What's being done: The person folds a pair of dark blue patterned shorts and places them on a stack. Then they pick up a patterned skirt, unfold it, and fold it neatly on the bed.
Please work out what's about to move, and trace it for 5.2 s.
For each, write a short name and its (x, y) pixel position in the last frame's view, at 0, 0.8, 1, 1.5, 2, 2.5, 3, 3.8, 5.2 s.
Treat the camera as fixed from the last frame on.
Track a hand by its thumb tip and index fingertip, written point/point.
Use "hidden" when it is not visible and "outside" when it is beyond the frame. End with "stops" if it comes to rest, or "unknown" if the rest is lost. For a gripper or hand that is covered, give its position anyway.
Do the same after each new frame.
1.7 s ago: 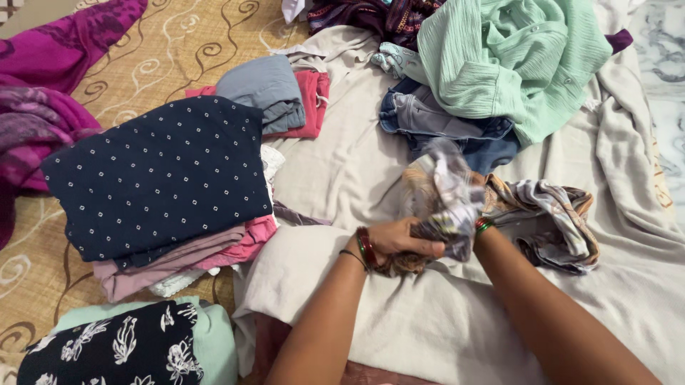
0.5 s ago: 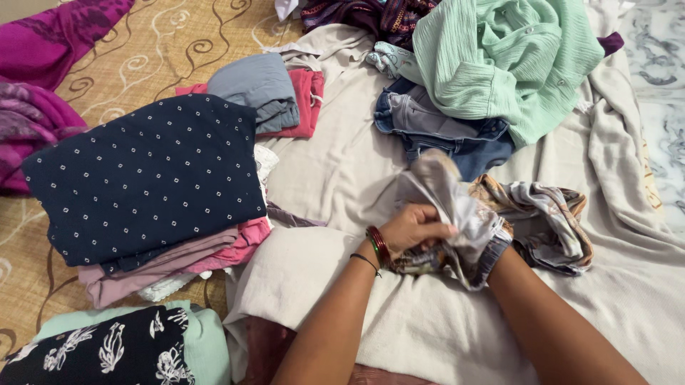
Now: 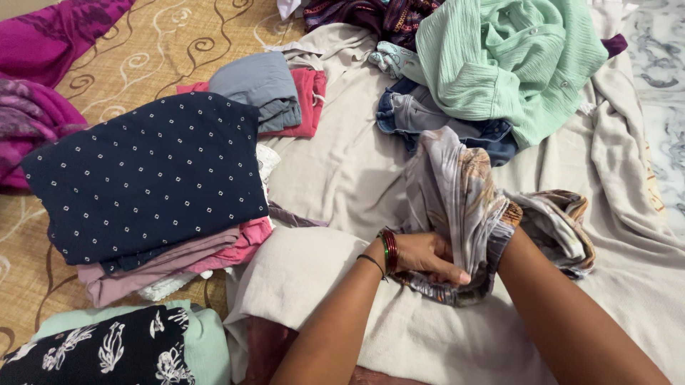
grey and orange patterned skirt: (479, 219) (469, 191) (469, 208) (466, 215) (475, 216) (472, 218) (486, 216) (467, 200) (469, 210)
left hand: (465, 282)/(451, 286) (456, 215)/(447, 218) (414, 177)/(406, 186) (439, 195)/(436, 196) (468, 252)/(470, 256) (446, 197)/(439, 203) (455, 265)/(468, 264) (455, 233)/(451, 231) (475, 238)/(468, 238)
right hand: (432, 184)/(430, 146) (450, 189)/(445, 168) (443, 192)/(443, 169) (440, 203)/(442, 177) (433, 196)/(436, 170) (442, 198)/(446, 173) (457, 188)/(462, 165) (457, 185)/(461, 163) (438, 181)/(438, 159)

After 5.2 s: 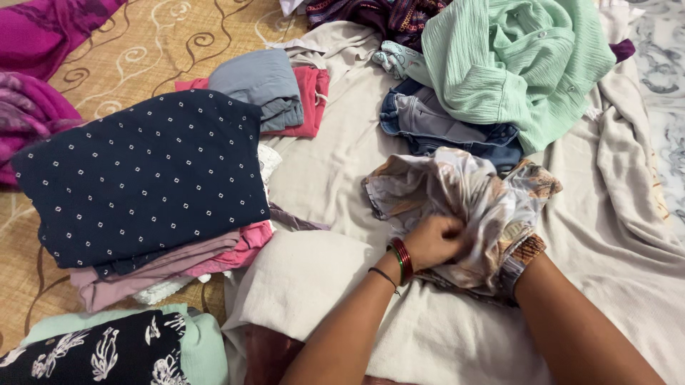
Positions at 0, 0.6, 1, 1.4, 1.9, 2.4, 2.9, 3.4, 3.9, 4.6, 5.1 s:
grey and orange patterned skirt: (471, 214) (477, 213) (479, 213) (482, 217) (480, 221) (483, 219) (466, 224) (457, 230) (481, 220) (459, 208) (453, 191)
left hand: (476, 243)/(468, 242) (466, 222)/(460, 223) (474, 253)/(470, 250) (476, 278)/(473, 273) (457, 220)/(452, 205) (496, 283)/(470, 187) (427, 213)/(426, 184) (380, 193)/(386, 183) (468, 204)/(442, 176) (399, 189)/(396, 160) (289, 167)/(283, 153)
right hand: (440, 184)/(441, 162) (456, 187)/(457, 165) (465, 187)/(465, 167) (459, 195)/(459, 175) (449, 200)/(446, 180) (437, 199)/(433, 181) (440, 213)/(437, 205) (459, 231)/(442, 224) (491, 202)/(482, 197) (522, 201)/(513, 219) outside/(666, 169)

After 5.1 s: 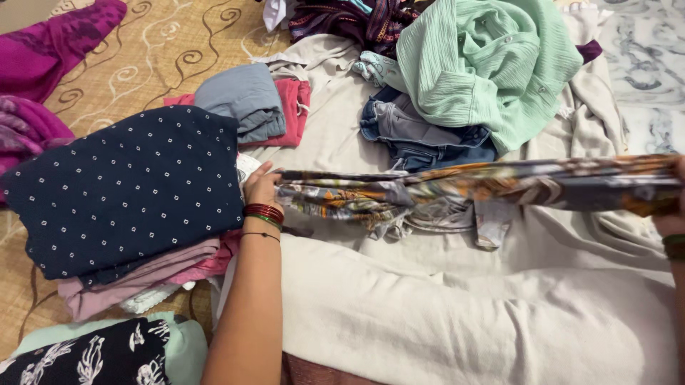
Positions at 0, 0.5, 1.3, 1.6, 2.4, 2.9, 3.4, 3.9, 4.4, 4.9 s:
grey and orange patterned skirt: (439, 192) (441, 198) (444, 209) (458, 195) (459, 196) (458, 206) (449, 195) (445, 207) (446, 206) (460, 188)
left hand: (281, 176)/(274, 162) (314, 182)/(303, 174) (397, 213)/(408, 214) (359, 184)/(366, 185) (353, 179)/(357, 212) (411, 193)/(410, 213) (372, 178)/(369, 163) (385, 176)/(390, 169) (408, 205)/(404, 183) (391, 203)/(367, 182)

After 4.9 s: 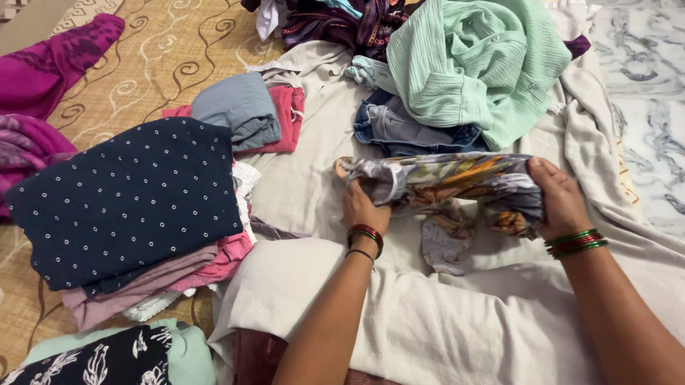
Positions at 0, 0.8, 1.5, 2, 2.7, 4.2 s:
grey and orange patterned skirt: (452, 187) (484, 173) (469, 193) (454, 189) (449, 206) (451, 205)
left hand: (385, 204)/(361, 185) (362, 157)/(355, 158) (422, 213)/(398, 204) (392, 183)/(396, 181) (411, 196)/(396, 194) (421, 219)/(407, 205)
right hand: (535, 163)/(516, 166) (612, 150)/(593, 151) (522, 191)/(574, 157) (491, 217)/(494, 171) (466, 227)/(471, 223) (521, 180)/(523, 165)

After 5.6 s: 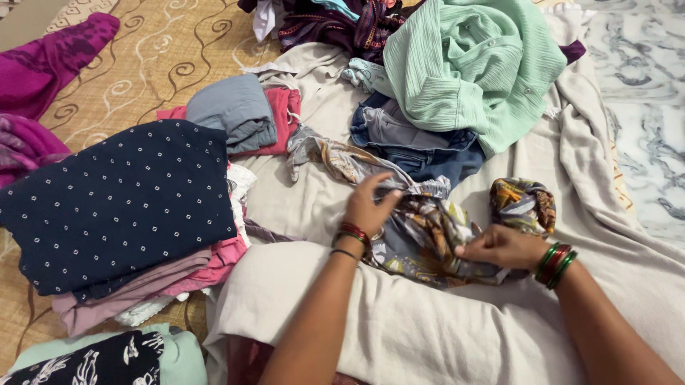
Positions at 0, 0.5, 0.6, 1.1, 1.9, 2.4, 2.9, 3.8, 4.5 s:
grey and orange patterned skirt: (433, 230) (421, 229) (412, 229) (410, 238) (441, 208) (442, 220) (445, 220) (447, 222) (443, 216)
left hand: (399, 195)/(391, 175) (372, 172)/(373, 177) (343, 171)/(350, 175) (351, 197)/(334, 213) (337, 181)/(345, 177) (357, 183)/(341, 179) (398, 206)/(394, 204) (413, 221)/(407, 220) (436, 229)/(415, 220)
right hand: (461, 253)/(496, 265) (465, 270)/(469, 268) (470, 264)/(474, 260) (462, 236)/(465, 239) (548, 175)/(535, 178) (533, 178)/(521, 179) (524, 181)/(509, 183) (499, 190)/(514, 177) (459, 220)/(453, 192)

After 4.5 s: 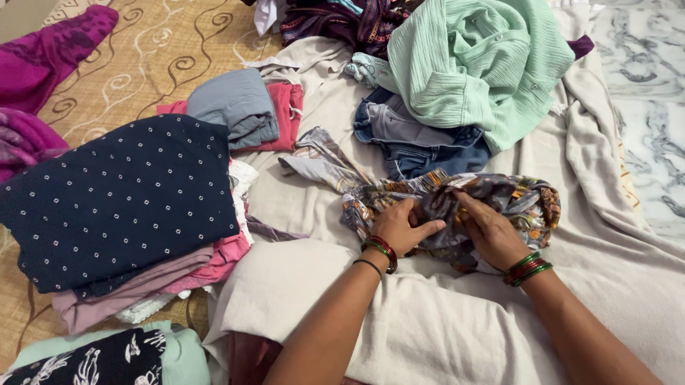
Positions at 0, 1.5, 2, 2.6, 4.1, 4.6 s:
grey and orange patterned skirt: (447, 214) (449, 214) (453, 216) (453, 217) (469, 233) (465, 233)
left hand: (440, 227)/(419, 218) (384, 181)/(373, 183) (431, 217)/(426, 208) (434, 224)/(424, 211) (466, 233)/(460, 227) (442, 219)/(436, 211)
right hand: (463, 218)/(457, 190) (513, 184)/(522, 184) (478, 201)/(473, 213) (463, 213)/(463, 212) (473, 213)/(469, 218) (477, 209)/(469, 213)

